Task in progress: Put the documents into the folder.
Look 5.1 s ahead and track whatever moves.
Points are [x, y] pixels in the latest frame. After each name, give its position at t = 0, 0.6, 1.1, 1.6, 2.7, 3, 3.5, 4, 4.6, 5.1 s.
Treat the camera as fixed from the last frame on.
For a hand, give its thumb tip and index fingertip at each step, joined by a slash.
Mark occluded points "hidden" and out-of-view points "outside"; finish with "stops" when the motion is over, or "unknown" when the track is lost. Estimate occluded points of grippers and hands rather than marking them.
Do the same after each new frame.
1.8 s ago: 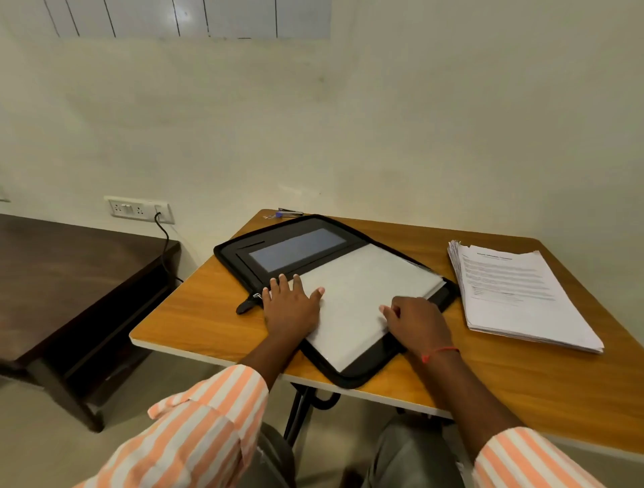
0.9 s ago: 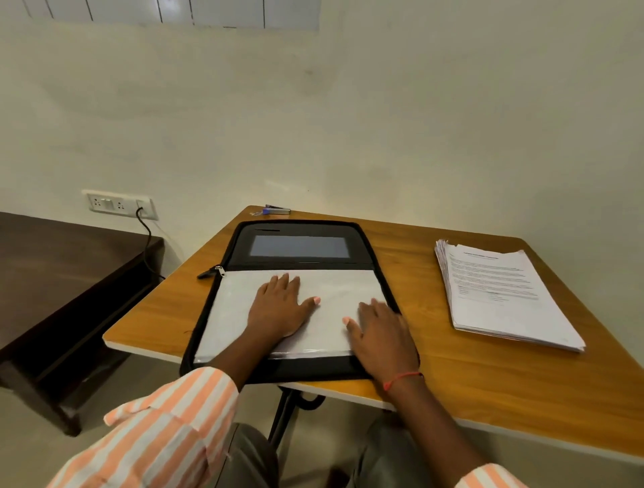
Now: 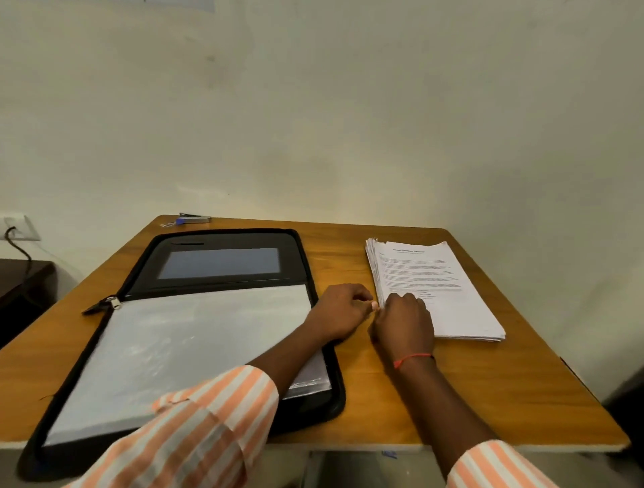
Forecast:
education transcript paper bundle: [428, 285] [421, 290] [417, 294] [414, 298] [414, 248] [416, 260] [414, 263] [344, 313] [422, 278] [411, 283]
left hand: [374, 302]/[373, 301] [370, 284]/[366, 293] [376, 292]/[367, 290] [379, 296]/[370, 294] [352, 251]/[353, 243] [361, 231]/[363, 230] [363, 264]/[356, 256] [317, 266]/[315, 265] [317, 318]/[308, 304] [301, 300]/[298, 303]
right hand: [379, 307]/[389, 303] [369, 316]/[368, 320] [432, 298]/[445, 296] [449, 309]/[465, 305] [453, 270]/[456, 261] [459, 270]/[463, 254] [433, 290]/[441, 275] [440, 266]/[419, 269] [449, 312]/[457, 297] [444, 313]/[454, 296]

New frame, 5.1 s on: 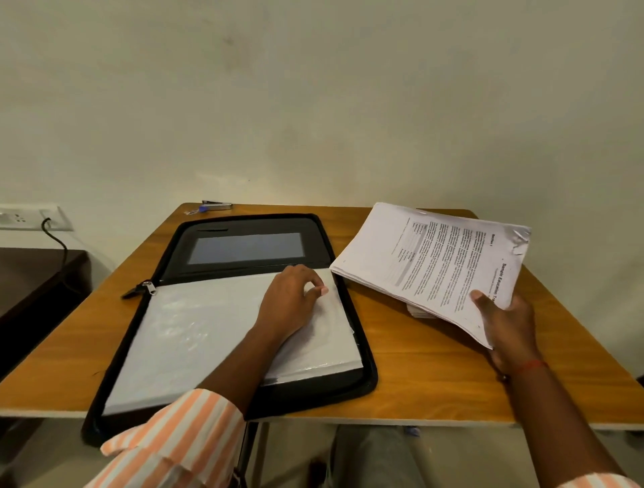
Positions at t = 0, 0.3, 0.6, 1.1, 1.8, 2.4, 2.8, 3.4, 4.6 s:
education transcript paper bundle: [439, 265] [436, 273] [428, 286] [425, 306] [425, 297] [417, 283] [410, 281] [397, 302] [266, 321]
left hand: [326, 283]/[323, 287] [314, 275]/[314, 280] [313, 276]/[314, 280] [334, 267]/[317, 286] [311, 269]/[311, 279] [313, 259]/[314, 264] [318, 250]/[317, 259] [344, 304]/[331, 278] [328, 304]/[317, 280]
right hand: [472, 294]/[482, 277] [470, 302]/[480, 283] [471, 311]/[475, 292] [474, 329]/[474, 307] [476, 309]/[471, 293] [463, 292]/[463, 281] [463, 296]/[456, 282] [451, 291]/[449, 280] [353, 301]/[348, 298]

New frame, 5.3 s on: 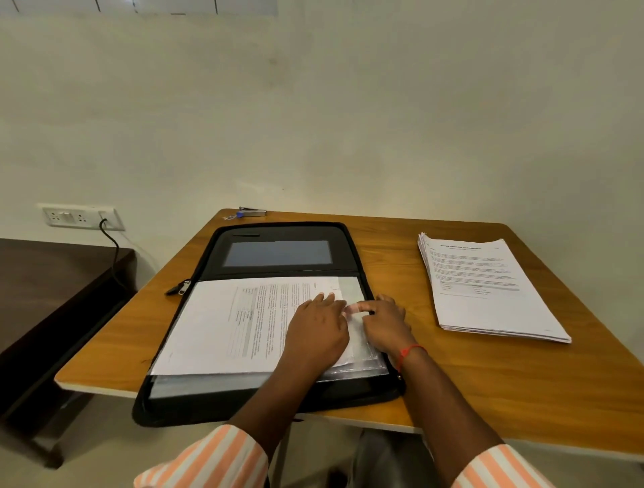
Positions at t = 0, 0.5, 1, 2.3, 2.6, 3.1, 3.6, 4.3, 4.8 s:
education transcript paper bundle: [260, 323] [256, 327] [274, 337] [294, 254] stops
left hand: [344, 309]/[345, 298] [358, 361]/[348, 323] [371, 365]/[366, 322] [332, 291]/[317, 269] [333, 293]/[319, 268] [336, 300]/[334, 298] [345, 293]/[341, 290] [378, 309]/[378, 308] [390, 332]/[393, 328]
right hand: [370, 320]/[344, 308] [360, 317]/[357, 329] [398, 319]/[385, 325] [356, 274]/[358, 258] [349, 276]/[347, 263] [364, 286]/[359, 281] [375, 331]/[378, 307] [392, 311]/[390, 304] [428, 311]/[448, 300]

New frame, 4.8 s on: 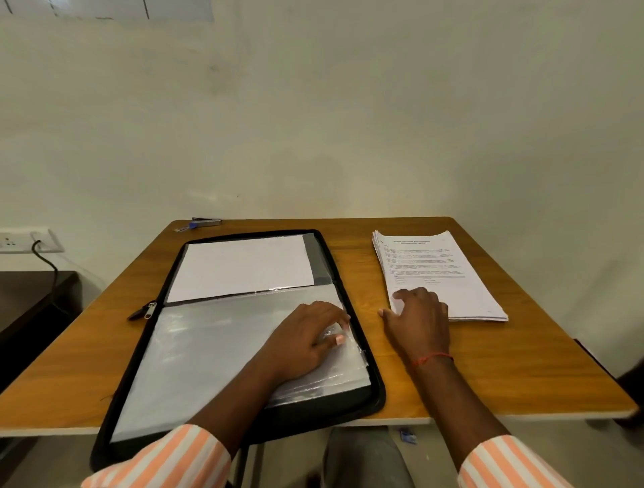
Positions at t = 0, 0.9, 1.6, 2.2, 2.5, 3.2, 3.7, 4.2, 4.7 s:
internship documentation paper bundle: [432, 272] [431, 290] [422, 290] [427, 249] [448, 258] [369, 309] [443, 271] [443, 277] [438, 305]
left hand: [344, 329]/[348, 325] [366, 303]/[361, 293] [379, 270]/[381, 270] [373, 240]/[366, 224] [389, 245]/[384, 233] [337, 267]/[343, 260] [338, 317]/[345, 300] [327, 306]/[330, 308] [326, 307]/[331, 310]
right hand: [382, 304]/[400, 292] [434, 299]/[451, 292] [464, 299]/[466, 294] [449, 274]/[468, 255] [465, 278]/[481, 258] [453, 274]/[441, 269] [484, 305]/[488, 291] [484, 306]/[487, 290] [488, 322]/[487, 306]

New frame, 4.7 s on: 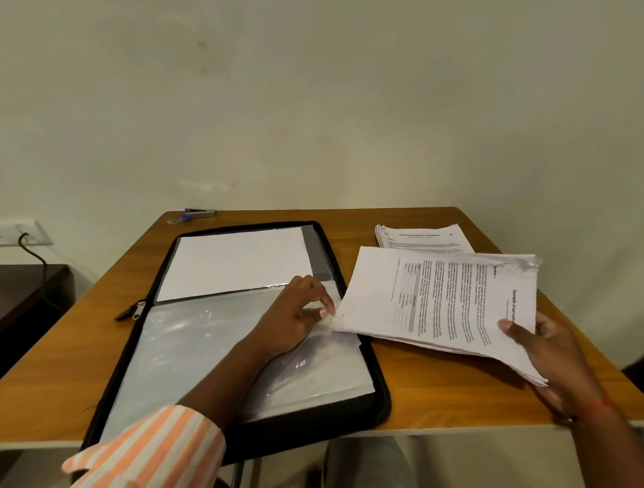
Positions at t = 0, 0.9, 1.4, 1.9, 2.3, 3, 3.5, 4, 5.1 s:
internship documentation paper bundle: [445, 302] [446, 308] [439, 298] [440, 320] [439, 314] [379, 326] [261, 350] [213, 354] [217, 273]
left hand: [327, 307]/[333, 310] [323, 276]/[329, 278] [321, 263]/[327, 264] [344, 341]/[345, 321] [349, 346]/[348, 316] [352, 367]/[343, 318] [364, 377]/[347, 325] [362, 379]/[351, 347] [322, 322]/[307, 289]
right hand: [501, 323]/[500, 306] [499, 320]/[485, 302] [485, 306]/[470, 293] [479, 307]/[473, 296] [479, 307]/[473, 297] [438, 299]/[441, 291] [357, 313]/[352, 314] [318, 300]/[328, 318] [326, 248]/[319, 246]

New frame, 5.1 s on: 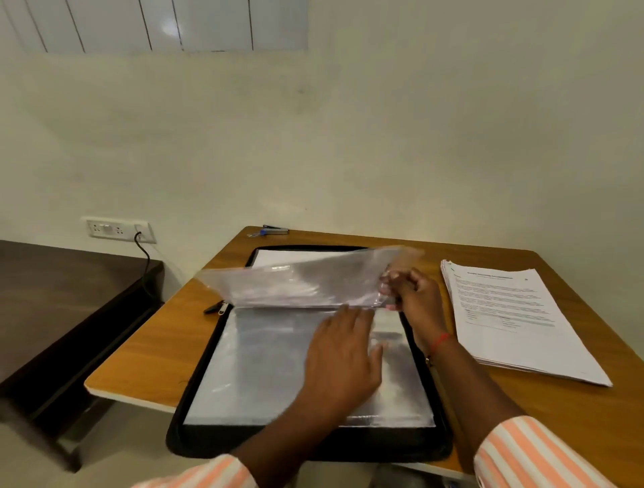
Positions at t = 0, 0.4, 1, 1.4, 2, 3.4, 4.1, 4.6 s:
internship documentation paper bundle: [302, 283] [307, 271] stops
internship documentation paper bundle: [511, 316] [511, 316] [511, 316] [508, 308] [514, 328] [483, 244] [409, 266] [385, 368]
left hand: [385, 344]/[372, 311] [348, 310]/[333, 284] [348, 312]/[342, 300] [345, 313]/[338, 313] [353, 310]/[350, 307] [388, 203]/[392, 203] [345, 274]/[344, 264] [339, 306]/[342, 297]
right hand: [392, 274]/[386, 272] [358, 311]/[355, 292] [418, 297]/[423, 285] [460, 316]/[461, 313] [459, 333]/[459, 333] [498, 259]/[503, 244] [416, 314]/[425, 292] [445, 339]/[437, 327]

